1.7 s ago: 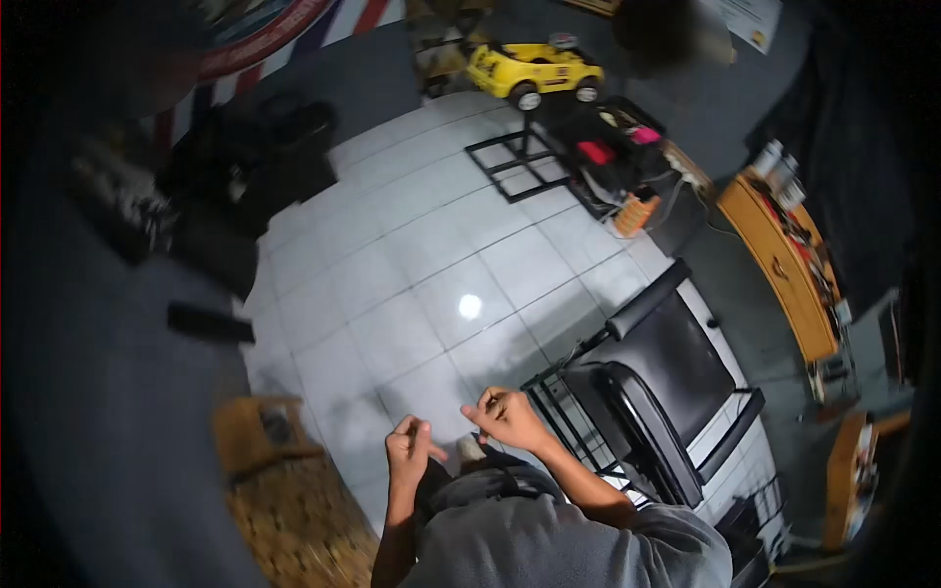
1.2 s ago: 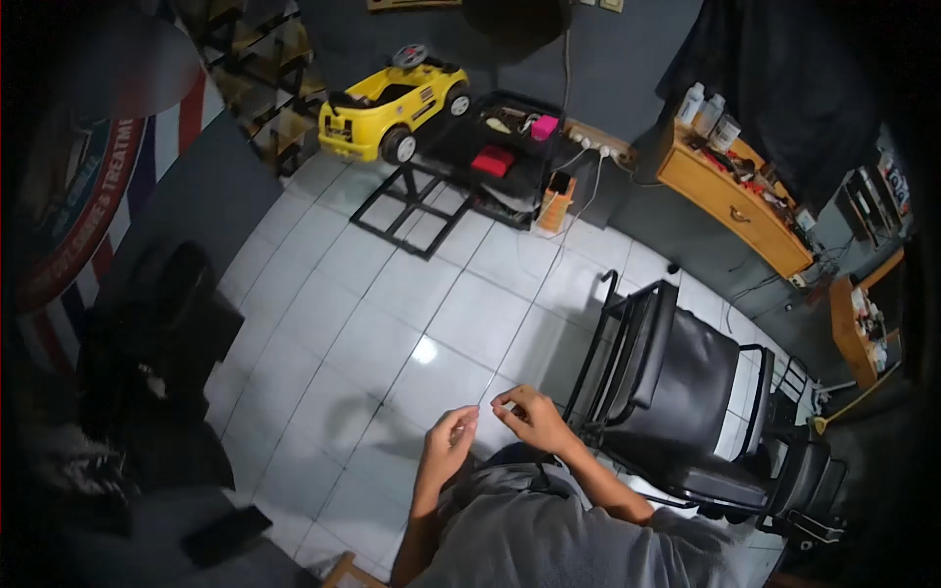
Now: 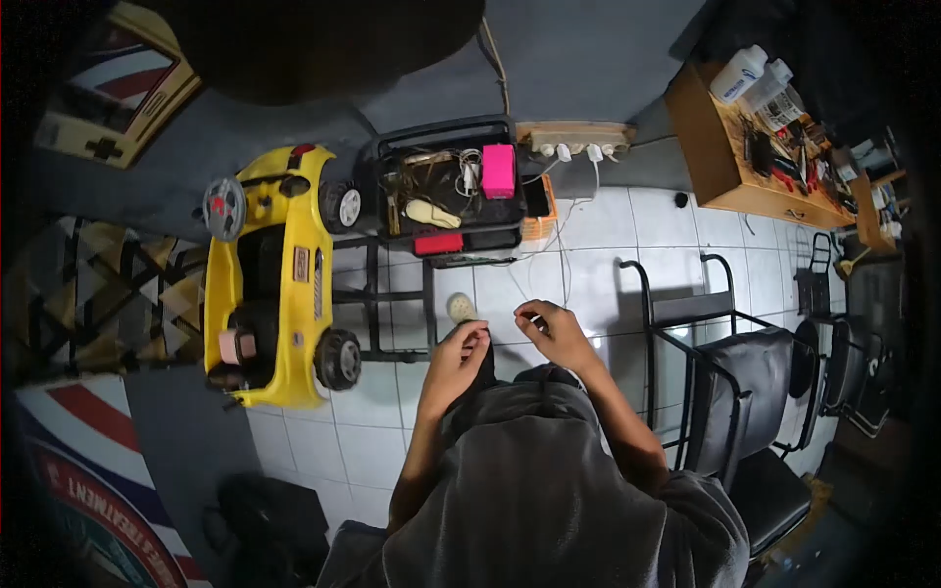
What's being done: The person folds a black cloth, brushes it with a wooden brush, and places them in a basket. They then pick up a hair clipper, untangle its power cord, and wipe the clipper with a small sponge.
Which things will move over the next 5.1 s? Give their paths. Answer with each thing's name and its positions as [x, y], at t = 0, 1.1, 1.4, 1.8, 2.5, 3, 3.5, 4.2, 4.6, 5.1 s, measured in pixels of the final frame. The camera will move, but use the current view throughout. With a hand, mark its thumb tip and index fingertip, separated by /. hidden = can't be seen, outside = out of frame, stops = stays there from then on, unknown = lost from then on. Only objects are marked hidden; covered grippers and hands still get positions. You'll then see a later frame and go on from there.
cream and black corded hair clipper: [431, 213] [418, 200] [402, 189] [422, 231] [460, 424] [461, 508] [492, 537] [430, 577] [496, 560] [523, 537]
left hand: [487, 338]/[486, 326] [406, 236]/[405, 236] [414, 231]/[410, 215] [383, 251]/[419, 241] [410, 440]/[396, 422] [468, 488]/[470, 470] [481, 529]/[493, 489] [405, 572]/[410, 529] [510, 558]/[523, 520] [537, 545]/[545, 522]
right hand: [521, 321]/[521, 314] [417, 223]/[429, 208] [402, 218]/[403, 181] [415, 262]/[425, 246] [446, 449]/[464, 420] [477, 511]/[483, 485] [558, 484]/[564, 453] [570, 432]/[568, 429] [564, 492]/[557, 484] [524, 490]/[522, 482]

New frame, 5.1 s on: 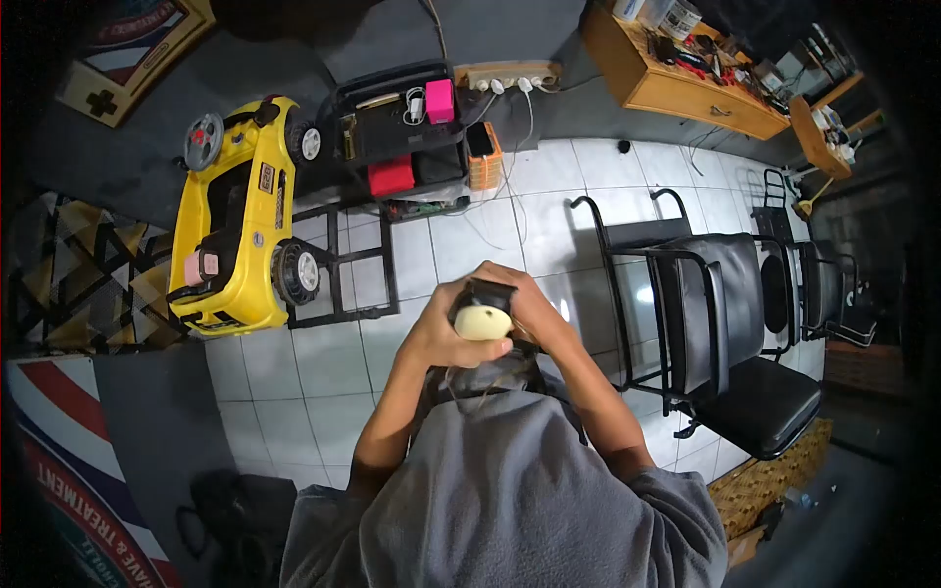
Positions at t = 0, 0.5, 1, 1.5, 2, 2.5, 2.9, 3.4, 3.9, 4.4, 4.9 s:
cream and black corded hair clipper: [482, 319] [316, 331] [435, 327] [418, 298] [399, 327] [457, 305] [355, 322] [340, 323] [359, 329] [398, 321] [459, 315]
left hand: [505, 344]/[506, 302] [302, 351]/[297, 278] [448, 334]/[461, 279] [414, 290]/[412, 237] [413, 337]/[403, 259] [489, 300]/[475, 259] [341, 323]/[314, 247] [312, 330]/[295, 246] [343, 349]/[340, 229] [400, 320]/[401, 251] [492, 311]/[482, 281]
right hand: [480, 296]/[476, 287] [532, 272]/[532, 281] [486, 265]/[491, 259] [483, 296]/[487, 295] [518, 240]/[520, 257] [486, 287]/[493, 281] [512, 292]/[513, 283] [507, 303]/[498, 301] [454, 286]/[450, 278] [472, 220]/[479, 209] [481, 236]/[475, 216]

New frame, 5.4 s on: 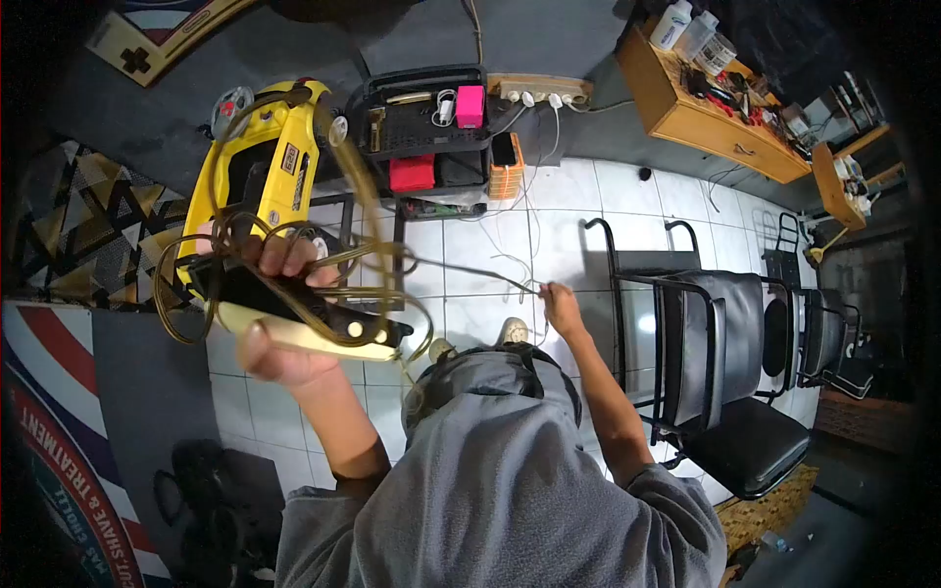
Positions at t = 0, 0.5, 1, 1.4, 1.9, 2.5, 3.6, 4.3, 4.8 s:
cream and black corded hair clipper: [298, 319] [430, 330] [449, 337] [374, 331] [354, 359] [441, 316] [355, 318] [319, 341] [411, 295]
left hand: [257, 349]/[251, 236] [451, 344]/[471, 246] [462, 386]/[484, 307] [381, 373]/[379, 263] [307, 402]/[279, 302] [457, 320]/[467, 251] [349, 353]/[353, 233] [314, 392]/[296, 252] [423, 271]/[419, 230]
right hand: [543, 283]/[547, 290] [554, 252]/[541, 249] [518, 265]/[521, 255] [537, 277]/[538, 261] [543, 286]/[544, 290] [512, 248]/[518, 255] [514, 297]/[522, 294] [532, 227]/[532, 206] [506, 338]/[514, 307]

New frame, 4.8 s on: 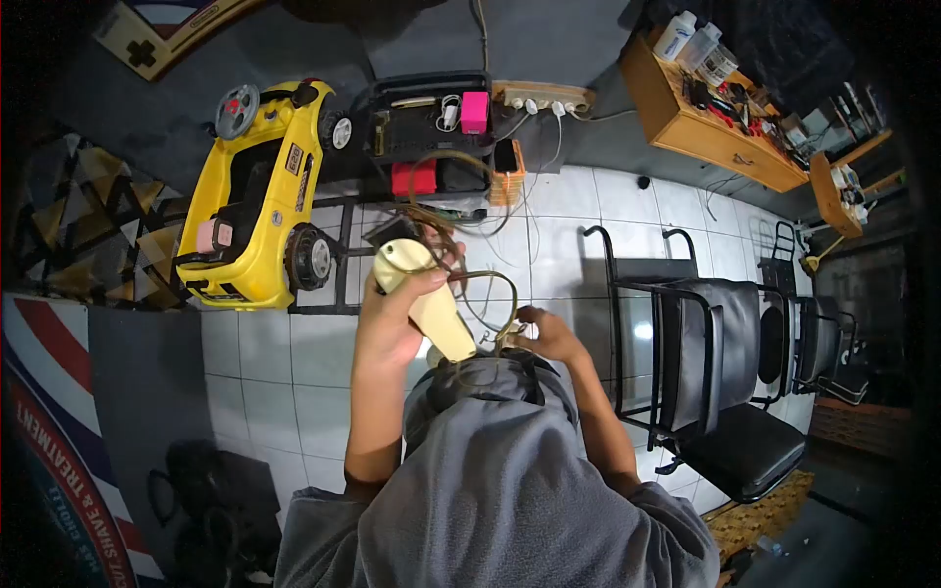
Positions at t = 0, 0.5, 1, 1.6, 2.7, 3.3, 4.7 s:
cream and black corded hair clipper: [425, 297] [452, 313] [460, 325] [465, 339] [448, 322] [460, 307] [464, 294]
left hand: [438, 274]/[433, 233] [468, 287]/[470, 263] [485, 312]/[473, 283] [494, 335]/[486, 300] [475, 313]/[464, 283] [447, 265]/[466, 263] [470, 319]/[471, 312]
right hand: [509, 342]/[517, 312] [529, 323]/[529, 322] [528, 337]/[535, 344] [548, 300]/[559, 320] [563, 323]/[542, 302] [493, 329]/[482, 306] [579, 356]/[575, 325]

